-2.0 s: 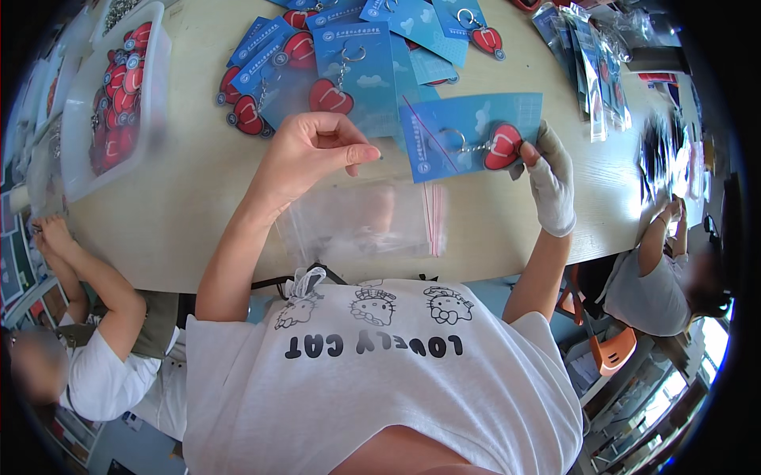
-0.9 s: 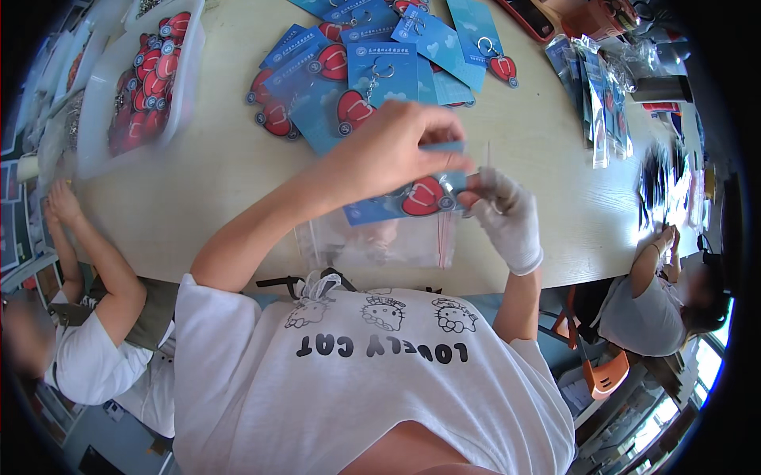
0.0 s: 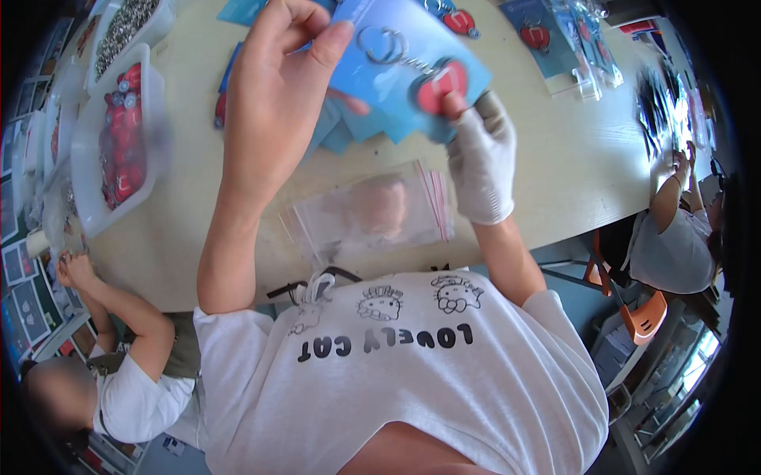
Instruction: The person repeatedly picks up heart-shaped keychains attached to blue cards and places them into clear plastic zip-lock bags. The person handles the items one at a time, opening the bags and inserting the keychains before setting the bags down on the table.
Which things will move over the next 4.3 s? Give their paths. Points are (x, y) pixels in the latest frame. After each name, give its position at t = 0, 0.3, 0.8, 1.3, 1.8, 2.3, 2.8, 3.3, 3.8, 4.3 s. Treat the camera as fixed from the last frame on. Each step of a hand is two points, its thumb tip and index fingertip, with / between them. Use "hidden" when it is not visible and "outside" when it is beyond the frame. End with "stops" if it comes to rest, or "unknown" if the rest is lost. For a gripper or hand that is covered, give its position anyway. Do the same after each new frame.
blue card with red heart keychain: (407, 65) (482, 75) (473, 112) (478, 105) (502, 97) (512, 99) (490, 134) (447, 145) (403, 171) (393, 161)
clear plastic bag: (363, 214) (376, 208) (385, 206) (370, 176) (387, 173) (411, 171) (396, 160) (407, 166) (404, 171) (392, 163)
left hand: (361, 32)/(341, 37) (382, 197)/(370, 172) (365, 189)/(362, 180) (359, 182)/(360, 166) (369, 186)/(372, 177) (405, 172)/(404, 153) (400, 162)/(394, 148) (405, 152)/(400, 144) (396, 154)/(391, 147) (403, 144)/(396, 118)
right hand: (447, 97)/(445, 71) (522, 104)/(522, 89) (508, 129)/(508, 112) (514, 119)/(512, 103) (551, 94)/(544, 91) (556, 112)/(547, 93) (535, 124)/(528, 95) (486, 135)/(475, 108) (474, 148)/(467, 136) (428, 179)/(423, 146)

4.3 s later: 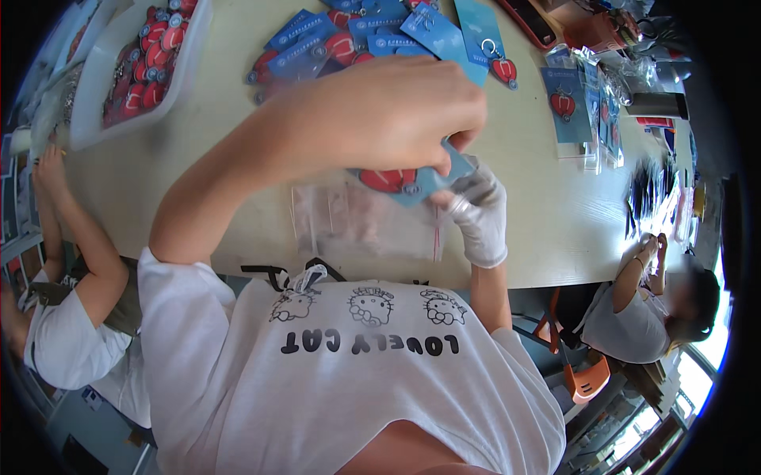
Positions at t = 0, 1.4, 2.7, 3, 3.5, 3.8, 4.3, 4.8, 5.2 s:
blue card with red heart keychain: (410, 172) (566, 111) (566, 111) (566, 111) (566, 111) (566, 111) (566, 111) (566, 111) hidden
blue card with red heart keychain: (398, 50) (420, 101) (508, 140) (519, 152) (519, 160) (490, 185) (430, 175) (382, 216) (547, 115)
clear plastic bag: (414, 173) (563, 121) (563, 121) (563, 121) (563, 121) (563, 121) (563, 121) (563, 121) hidden
clear plastic bag: hidden (376, 213) (417, 185) (432, 173) (433, 164) (418, 188) (411, 180) (387, 216) (550, 121)
left hand: (440, 158)/(442, 133) (446, 78)/(432, 57) (401, 184)/(397, 171) (406, 169)/(397, 170) (410, 165)/(399, 168) (420, 174)/(411, 172) (413, 191)/(410, 179) (438, 219)/(458, 174) (394, 16)/outside
right hand: (439, 198)/(441, 168) (451, 127)/(451, 115) (523, 181)/(526, 162) (545, 186)/(540, 166) (548, 190)/(544, 165) (524, 199)/(520, 175) (487, 184)/(489, 159) (451, 222)/(450, 211) (559, 176)/(555, 164)

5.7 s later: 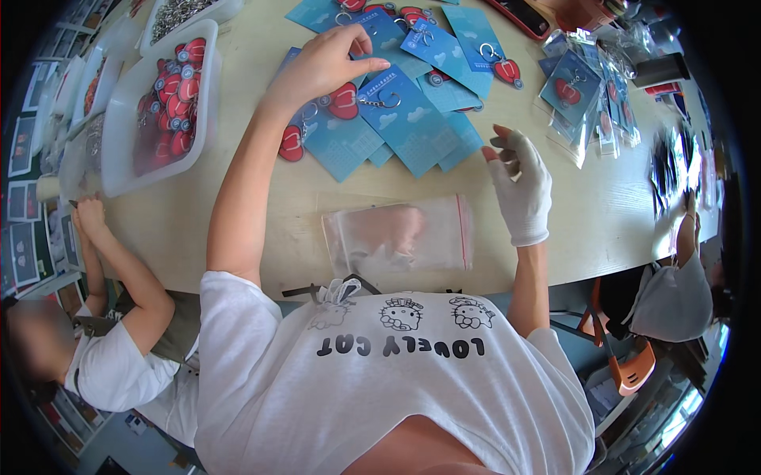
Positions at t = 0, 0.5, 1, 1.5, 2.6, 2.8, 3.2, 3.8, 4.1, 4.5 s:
blue card with red heart keychain: (405, 120) (413, 112) (444, 75) (456, 66) (462, 78) (493, 107) (515, 119) (471, 134) (551, 120) (501, 172)
clear plastic bag: hidden hidden hidden hidden (419, 228) (419, 228) (417, 232) (408, 198) (425, 193) (429, 191)
left hand: (382, 65)/(364, 57) (407, 75)/(393, 66) (441, 45)/(431, 47) (431, 38)/(426, 37) (439, 45)/(430, 34) (442, 119)/(422, 81) (404, 224)/(402, 205) (423, 203)/(418, 199) (421, 196)/(417, 193) (438, 195)/(431, 189)
right hand: (491, 155)/(500, 131) (446, 141)/(454, 126) (474, 115)/(475, 92) (434, 144)/(487, 103) (467, 141)/(488, 91) (504, 147)/(493, 134) (533, 160)/(524, 150) (498, 185)/(489, 168) (566, 174)/(558, 158) (549, 185)/(538, 170)

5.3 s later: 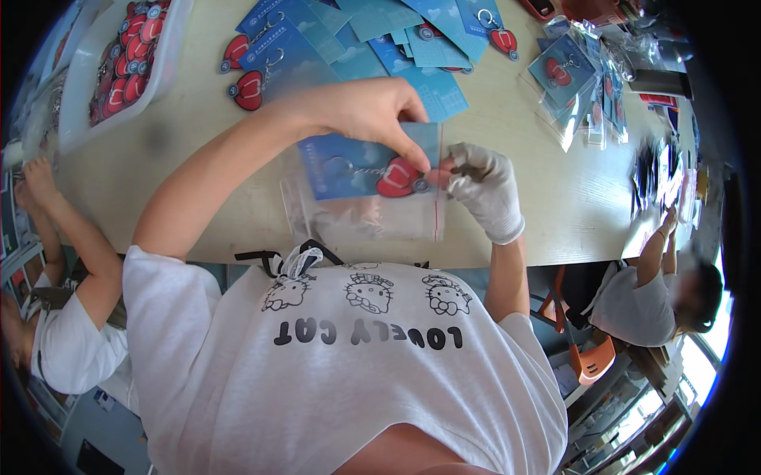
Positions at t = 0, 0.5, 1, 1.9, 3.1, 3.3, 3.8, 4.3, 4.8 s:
blue card with red heart keychain: (371, 162) (377, 159) (581, 86) (588, 96) stops
blue card with red heart keychain: (479, 14) (479, 14) (479, 14) (494, 44) (489, 127) (488, 129) (511, 124) (489, 148) (484, 155)
clear plastic bag: (376, 162) (387, 158) (588, 93) (577, 110) stops
clear plastic bag: hidden hidden (364, 202) (364, 202) (386, 190) (386, 186) (382, 175) (387, 161) (397, 166)
left hand: (419, 167)/(409, 155) (451, 162)/(458, 117) outside (519, 22)/(516, 26) (378, 172)/(371, 155) (375, 171)/(382, 150) (377, 167)/(381, 154) (387, 156)/(391, 140) (400, 157)/(403, 144)
right hand: (440, 179)/(439, 175) (454, 182)/(446, 165) (569, 130)/(581, 126) (535, 87)/(546, 58) (511, 162)/(508, 145) (511, 164)/(508, 148) (534, 163)/(527, 146) (532, 164)/(524, 147) (521, 173)/(513, 158)

